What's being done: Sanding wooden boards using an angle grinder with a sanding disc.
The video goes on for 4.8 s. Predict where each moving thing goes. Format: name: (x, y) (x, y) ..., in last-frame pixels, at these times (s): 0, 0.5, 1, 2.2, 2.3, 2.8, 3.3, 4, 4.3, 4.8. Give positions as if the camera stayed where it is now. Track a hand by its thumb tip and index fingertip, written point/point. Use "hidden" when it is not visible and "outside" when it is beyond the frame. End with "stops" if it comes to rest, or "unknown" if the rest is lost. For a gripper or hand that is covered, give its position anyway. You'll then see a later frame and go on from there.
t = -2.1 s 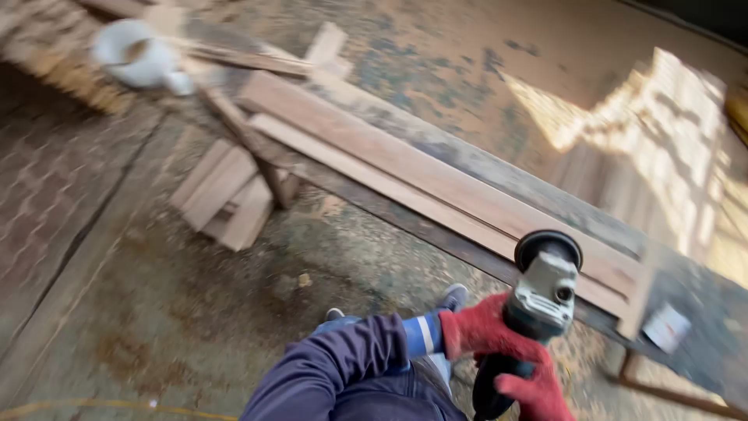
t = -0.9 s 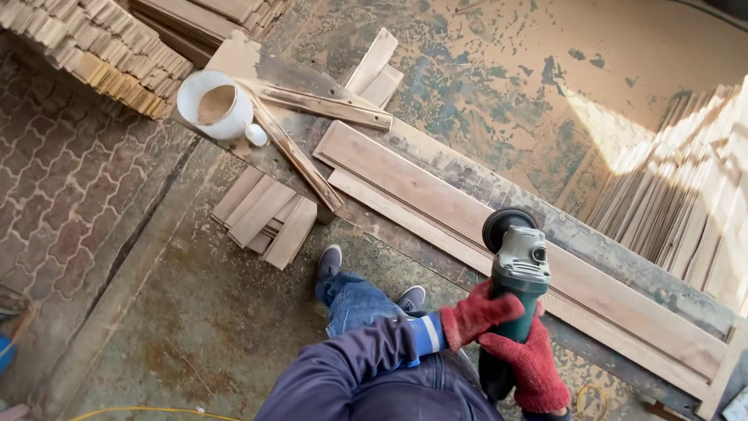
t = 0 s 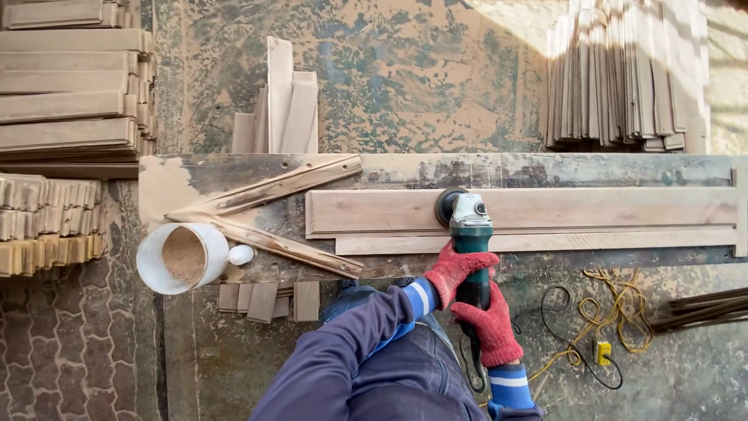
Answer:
green angle grinder with sanding disc: (471, 246) (462, 240) (395, 238) (397, 230) (419, 226) (538, 224) (492, 234) (469, 227) (454, 233) (519, 240)
left hand: (491, 263)/(482, 246) (483, 253)/(474, 239) (426, 241)/(409, 235) (424, 229)/(410, 227) (447, 230)/(431, 226) (561, 236)/(539, 224) (516, 244)/(506, 234) (494, 235)/(476, 225) (483, 246)/(463, 235) (344, 202)/(347, 201)
right hand: (460, 309)/(468, 288) (454, 304)/(463, 279) (396, 308)/(410, 270) (404, 295)/(417, 258) (422, 293)/(436, 260) (510, 279)/(527, 269) (482, 296)/(489, 275) (455, 290)/(470, 269) (434, 291)/(452, 271) (491, 257)/(513, 247)

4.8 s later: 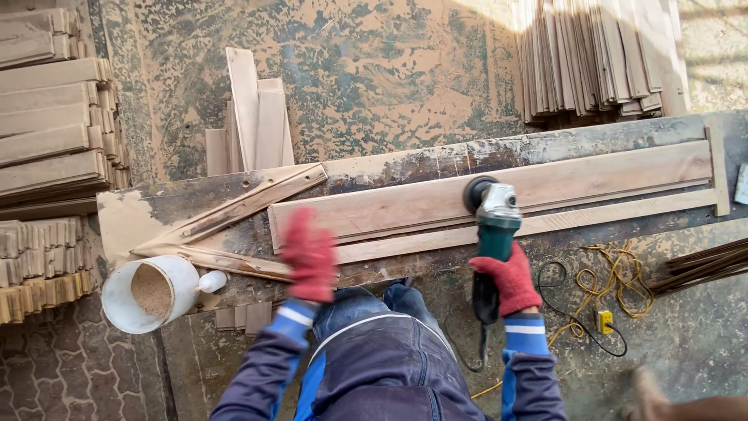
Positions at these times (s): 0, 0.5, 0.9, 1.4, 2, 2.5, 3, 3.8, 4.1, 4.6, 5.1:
green angle grinder with sanding disc: (494, 239) (434, 247) (427, 239) (349, 257) (310, 260) (301, 246) (319, 242) (346, 264) (372, 262) (349, 261) (437, 241)
left hand: (309, 223)/(311, 222) (290, 256)/(268, 220) (291, 251)/(274, 244) (283, 258)/(275, 260) (271, 259)/(261, 270) (266, 259)/(259, 265) (266, 260)/(261, 267) (267, 262)/(262, 270) (270, 261)/(266, 267) (275, 255)/(269, 262) (270, 255)/(266, 260)
right hand: (467, 260)/(489, 245) (416, 277)/(434, 250) (402, 268)/(429, 238) (327, 296)/(352, 255) (293, 298)/(317, 259) (284, 283)/(307, 247) (298, 282)/(323, 245) (321, 299)/(347, 264) (348, 298)/(372, 264) (328, 305)/(350, 264) (427, 264)/(434, 242)

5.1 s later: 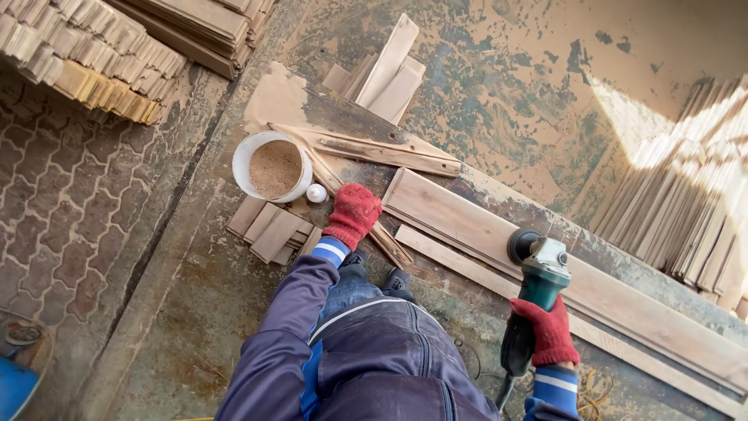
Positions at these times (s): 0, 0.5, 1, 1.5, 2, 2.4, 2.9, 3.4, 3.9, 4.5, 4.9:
green angle grinder with sanding disc: (538, 292) (441, 225) (440, 228) (575, 301) (474, 265) (503, 283) (453, 251) (437, 232) (454, 239) (440, 248) (431, 232)
left hand: (379, 205)/(373, 206) (383, 204)/(376, 206) (382, 202)/(375, 203) (375, 201)/(369, 204) (375, 199)/(367, 201) (376, 200)/(370, 201) (378, 200)/(370, 203) (370, 207)/(366, 214) (481, 246)/(459, 229) (462, 257)/(441, 240) (472, 237)/(450, 222)
right hand: (519, 305)/(530, 290) (413, 253)/(439, 231) (405, 252)/(433, 230) (556, 302)/(569, 297) (448, 284)/(474, 262) (480, 299)/(500, 283) (420, 274)/(449, 253) (408, 260)/(434, 234) (429, 281)/(457, 239) (417, 288)/(440, 244) (408, 270)/(433, 232)

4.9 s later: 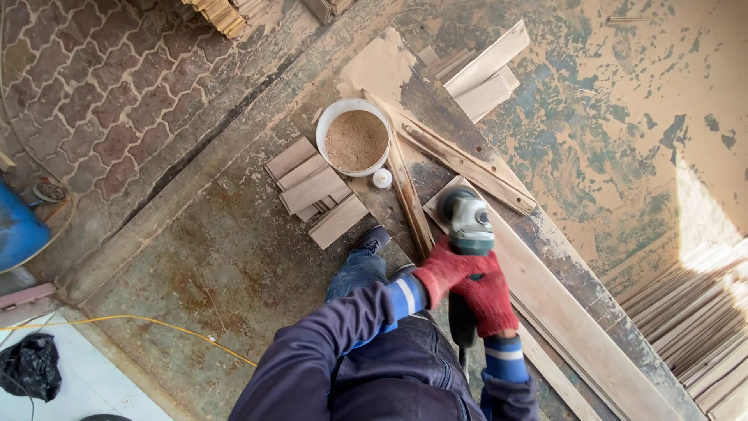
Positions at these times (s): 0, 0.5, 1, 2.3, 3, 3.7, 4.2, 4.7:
green angle grinder with sanding disc: (469, 248) (463, 233) (483, 237) (515, 264) (469, 242) (470, 253) (489, 224) (467, 229)
left hand: (508, 271)/(486, 246) (487, 244)/(465, 221) (514, 256)/(494, 234) (535, 288)/(535, 271) (499, 261)/(483, 237) (493, 272)/(475, 249) (514, 243)/(494, 222) (487, 243)/(466, 223)
right hand: (435, 275)/(469, 249) (432, 257)/(463, 235) (449, 256)/(480, 238) (494, 291)/(507, 268) (438, 264)/(468, 242) (435, 274)/(470, 251) (456, 246)/(489, 224) (433, 252)/(476, 224)

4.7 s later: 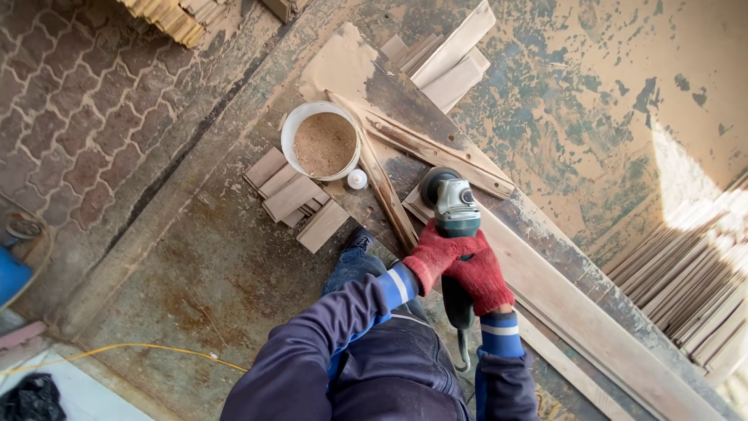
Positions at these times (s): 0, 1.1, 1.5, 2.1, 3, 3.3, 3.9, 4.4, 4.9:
green angle grinder with sanding disc: (456, 232) (451, 240) (507, 300) (457, 231) (559, 323) (582, 335) (528, 289) (606, 351) (636, 396)
long wide wooden board: (554, 304) (554, 304) (554, 304) (554, 304) (554, 304) (554, 304) (554, 304) (550, 296) (540, 281)
left hand: (477, 243)/(454, 224) (479, 256)/(459, 230) (534, 326)/(521, 294) (483, 254)/(459, 227) (578, 344)/(555, 309) (611, 358)/(584, 318) (559, 310)/(528, 278) (516, 226)/(513, 205) (542, 260)/(548, 232)
right hand: (424, 260)/(465, 224) (414, 267)/(448, 238) (476, 313)/(494, 297) (461, 240)/(468, 227) (564, 335)/(558, 323) (564, 355)/(573, 333) (517, 317)/(534, 292) (573, 352)/(591, 348) (607, 393)/(616, 390)

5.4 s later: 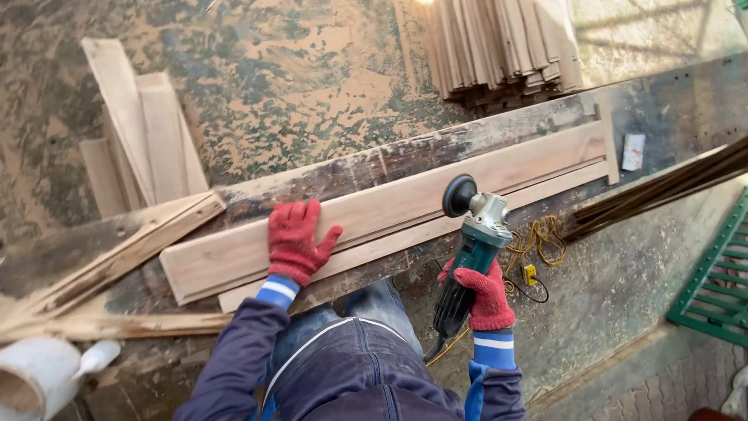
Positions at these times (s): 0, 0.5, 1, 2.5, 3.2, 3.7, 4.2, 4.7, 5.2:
green angle grinder with sanding disc: (476, 251) (456, 244) (458, 239) (461, 248) (447, 263) (352, 275) (381, 254) (437, 237) (337, 261)
long wide wooden board: (403, 205) (415, 202) (417, 207) (411, 210) (413, 206) (419, 199) (419, 204) (409, 207) (416, 198)
left hand: (343, 228)/(319, 201) (249, 237)/(222, 215) (252, 245)/(231, 223) (244, 244)/(227, 225) (244, 243)/(226, 223) (238, 242)/(224, 222) (238, 244)/(225, 223) (235, 245)/(223, 222) (231, 246)/(218, 223)
right hand: (455, 275)/(463, 254) (434, 261)/(450, 242) (433, 253)/(452, 238) (438, 261)/(456, 245) (421, 274)/(444, 259) (329, 311)/(346, 271) (353, 284)/(372, 255) (413, 255)/(432, 240) (314, 297)/(333, 260)

